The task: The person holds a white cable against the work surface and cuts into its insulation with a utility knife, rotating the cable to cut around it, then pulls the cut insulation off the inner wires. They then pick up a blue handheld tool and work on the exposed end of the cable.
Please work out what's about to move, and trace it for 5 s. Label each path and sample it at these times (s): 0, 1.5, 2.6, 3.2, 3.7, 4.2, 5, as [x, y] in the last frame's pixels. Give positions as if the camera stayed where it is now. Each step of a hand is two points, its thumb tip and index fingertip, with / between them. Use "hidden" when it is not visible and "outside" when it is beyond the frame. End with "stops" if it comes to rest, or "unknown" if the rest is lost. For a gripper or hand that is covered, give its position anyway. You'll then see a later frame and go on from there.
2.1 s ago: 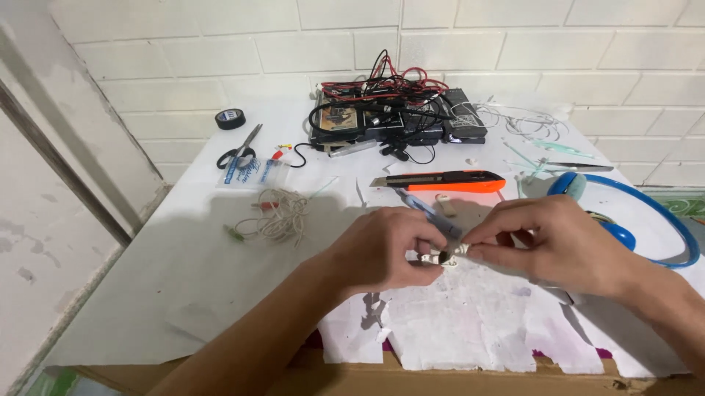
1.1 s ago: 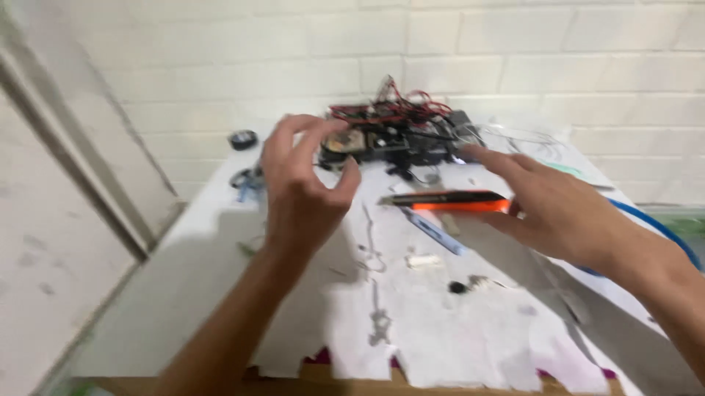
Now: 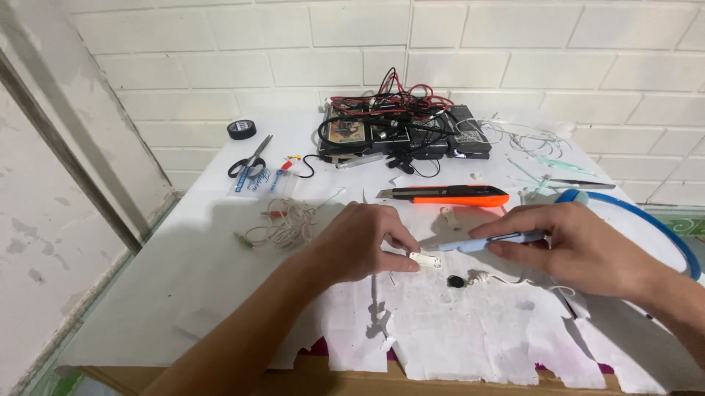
light blue craft knife: [488, 242] [478, 251] [475, 240] [465, 245] [476, 237] [477, 235] [470, 241]
left hand: [413, 271]/[413, 256] [417, 282]/[413, 271] [417, 281]/[412, 274] [418, 278]/[416, 269] stops
right hand: [501, 257]/[476, 244] [485, 265]/[459, 260] [468, 242]/[457, 254] [456, 242]/[449, 256] [466, 229]/[464, 248] [467, 228]/[462, 241] [460, 237]/[455, 253]

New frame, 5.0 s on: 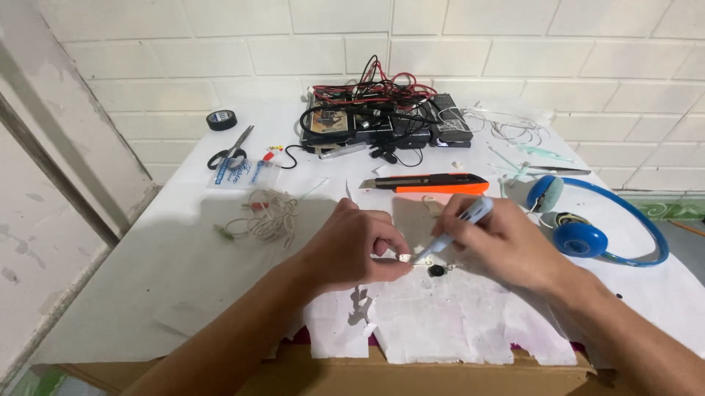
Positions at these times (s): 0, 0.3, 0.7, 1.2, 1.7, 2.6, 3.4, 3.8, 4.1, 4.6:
light blue craft knife: [454, 230] [460, 228] [468, 226] [479, 222] [463, 231] [469, 241] stops
right hand: [445, 226]/[441, 243] [452, 225]/[449, 240] [459, 219]/[453, 236] [476, 212]/[466, 226] [458, 231]/[446, 241] [461, 241]/[453, 246] [461, 234]/[451, 243] [456, 243]/[441, 250] [454, 240]/[442, 251] [459, 243]/[447, 255]

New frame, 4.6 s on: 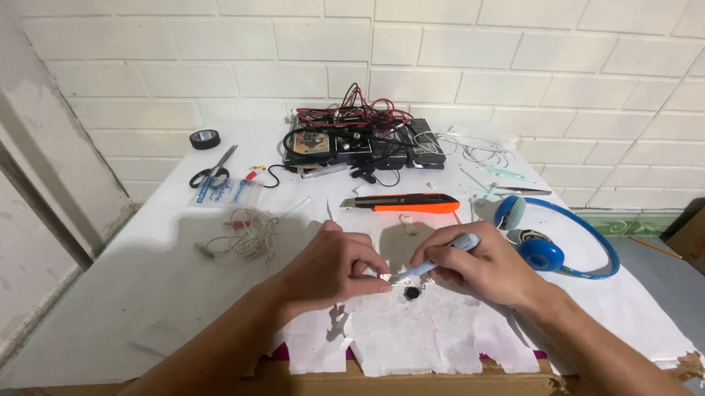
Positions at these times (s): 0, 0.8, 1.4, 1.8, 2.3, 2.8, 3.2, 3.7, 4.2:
right hand: [429, 258]/[419, 270] [437, 250]/[429, 263] [419, 253]/[409, 267] [421, 251]/[412, 273] [425, 251]/[409, 272] [430, 251]/[422, 266] [428, 244]/[424, 263] [433, 239]/[428, 261] [432, 245]/[420, 264]

